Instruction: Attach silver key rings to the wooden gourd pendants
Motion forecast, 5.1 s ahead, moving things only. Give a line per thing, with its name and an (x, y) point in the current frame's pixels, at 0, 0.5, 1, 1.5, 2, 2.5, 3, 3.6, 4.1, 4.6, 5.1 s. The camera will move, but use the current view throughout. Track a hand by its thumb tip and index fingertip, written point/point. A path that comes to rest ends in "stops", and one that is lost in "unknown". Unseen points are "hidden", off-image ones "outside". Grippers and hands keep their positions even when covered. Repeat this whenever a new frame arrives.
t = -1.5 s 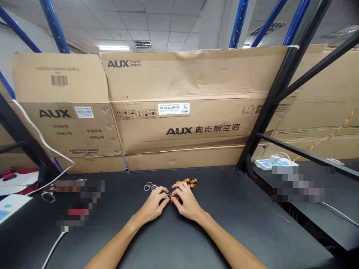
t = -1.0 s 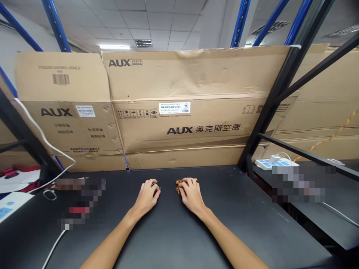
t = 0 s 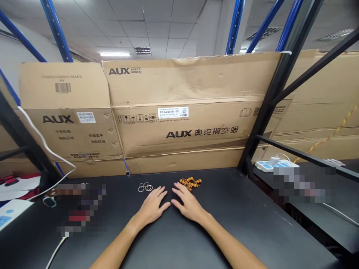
silver key ring: (150, 188) (150, 188) (150, 188) (150, 188) (154, 189) (159, 190) (163, 191) (164, 186) (164, 186) (163, 196) (164, 198)
silver key ring: (148, 188) (148, 188) (148, 188) (148, 188) hidden hidden hidden (160, 192) (156, 187) hidden hidden
left hand: (167, 204)/(168, 191) (168, 204)/(168, 192) (168, 204)/(168, 192) (168, 204)/(168, 192) (164, 197)/(160, 188) (165, 200)/(171, 196) (161, 195)/(165, 192) (161, 194)/(163, 195) (164, 197)/(167, 189) (163, 196)/(164, 201) (164, 198)/(165, 201)
right hand: (174, 200)/(172, 189) (170, 209)/(170, 191) (170, 208)/(170, 191) (170, 209)/(170, 192) (176, 198)/(174, 194) (178, 197)/(175, 194) (181, 197)/(174, 193) (178, 197)/(174, 195) (178, 197)/(173, 195) (176, 198)/(172, 194) (175, 202)/(173, 196)

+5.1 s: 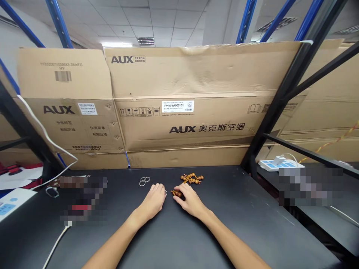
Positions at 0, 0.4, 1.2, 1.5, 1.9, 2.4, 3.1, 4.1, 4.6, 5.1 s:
silver key ring: (165, 193) (165, 193) (171, 194) stops
left hand: (166, 193)/(166, 196) (166, 193)/(166, 196) (170, 193)/(170, 199) (171, 193)/(171, 199) (171, 193)/(170, 199) (173, 198)/(172, 204) (170, 197)/(170, 200) (173, 201)/(171, 205) (171, 196)/(171, 199) (171, 198)/(169, 201)
right hand: (176, 197)/(174, 191) (178, 195)/(174, 192) (177, 194)/(173, 193) (177, 194)/(174, 192) (177, 194)/(173, 192) (176, 197)/(172, 196) (178, 196)/(174, 195) (177, 196)/(174, 195) (179, 193)/(176, 193) (179, 195)/(179, 197)

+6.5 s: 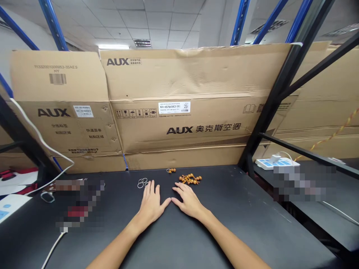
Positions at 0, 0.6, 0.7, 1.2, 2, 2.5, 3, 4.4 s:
silver key ring: (148, 184) (164, 186) (164, 187) (162, 194) (163, 189) (164, 190) (164, 189) (164, 193)
wooden gourd pendant: (183, 180) (177, 187) (176, 190) (175, 191) (173, 199) (176, 196) (177, 197) (172, 198)
left hand: (168, 198)/(159, 186) (169, 199)/(168, 188) (168, 198)/(169, 190) (165, 195)/(166, 199) (166, 193)/(169, 197) (167, 194)/(169, 199) (168, 193)/(170, 198) (169, 194)/(170, 202)
right hand: (173, 198)/(173, 188) (179, 191)/(178, 193) (178, 192)/(178, 195) (178, 193)/(176, 194) (178, 198)/(171, 193) (174, 197)/(174, 196) (179, 197)/(174, 195) (174, 195)/(172, 197)

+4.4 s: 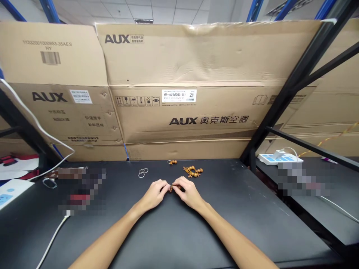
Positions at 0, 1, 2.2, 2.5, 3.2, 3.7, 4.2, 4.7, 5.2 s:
wooden gourd pendant: (173, 188) (174, 189) (180, 189) (181, 189) (180, 191) (179, 190) (178, 189) stops
left hand: (169, 184)/(171, 192) (170, 185)/(170, 193) (171, 187)/(172, 193) (170, 186)/(170, 193) (170, 185)/(170, 193) (170, 188)/(168, 194) (171, 191)/(169, 195) (170, 187)/(170, 192) (172, 191)/(171, 195)

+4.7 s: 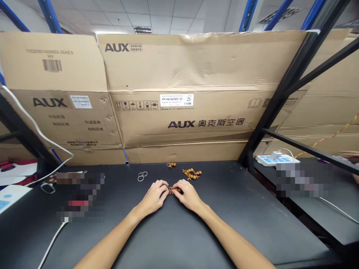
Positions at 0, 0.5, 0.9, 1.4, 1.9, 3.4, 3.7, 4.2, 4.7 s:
silver key ring: (169, 191) (170, 190) (171, 191) (171, 190) (160, 165) stops
wooden gourd pendant: (175, 191) (175, 189) (176, 189) (176, 188) (164, 163) stops
silver key ring: (140, 179) (140, 179) (140, 179) (140, 179) (140, 179) (142, 177) (150, 179) (161, 181) (168, 190)
silver key ring: (141, 175) (141, 175) (141, 175) (141, 175) (141, 175) (141, 175) (149, 177) (158, 181) (167, 186)
left hand: (169, 191)/(169, 195) (171, 194)/(170, 198) (172, 197)/(172, 199) (171, 194)/(171, 196) (170, 192)/(169, 182) (167, 189)/(161, 177) (166, 190)/(165, 180) (162, 186)/(165, 180) (166, 189)/(171, 187)
right hand: (173, 190)/(173, 191) (174, 188)/(174, 190) (174, 188)/(174, 190) (175, 188)/(174, 188) (172, 191)/(172, 182) (172, 192)/(172, 182) (172, 192)/(172, 182) (173, 193)/(171, 182) (173, 194)/(170, 191)

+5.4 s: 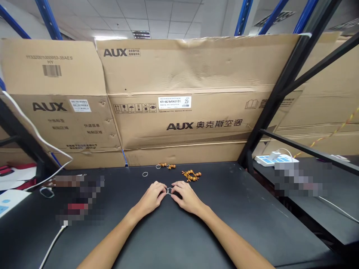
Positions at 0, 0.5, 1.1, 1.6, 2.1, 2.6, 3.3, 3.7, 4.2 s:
silver key ring: (166, 190) (165, 192) (165, 190) (157, 185) (152, 175) stops
wooden gourd pendant: (190, 172) (190, 172) (190, 172) (190, 172) (189, 173) (176, 188) (175, 191) stops
left hand: (166, 192)/(167, 196) (167, 192)/(169, 189) (166, 192)/(167, 191) (169, 196)/(172, 194) (165, 192)/(165, 189) (166, 190)/(166, 193) (165, 190)/(167, 194) stops
right hand: (173, 196)/(172, 195) (173, 198)/(171, 197) (172, 196)/(170, 198) (172, 193)/(171, 194) (187, 183)/(184, 177) (177, 191)/(173, 188) (176, 192)/(172, 191) (175, 192)/(172, 190) (172, 194)/(170, 193)

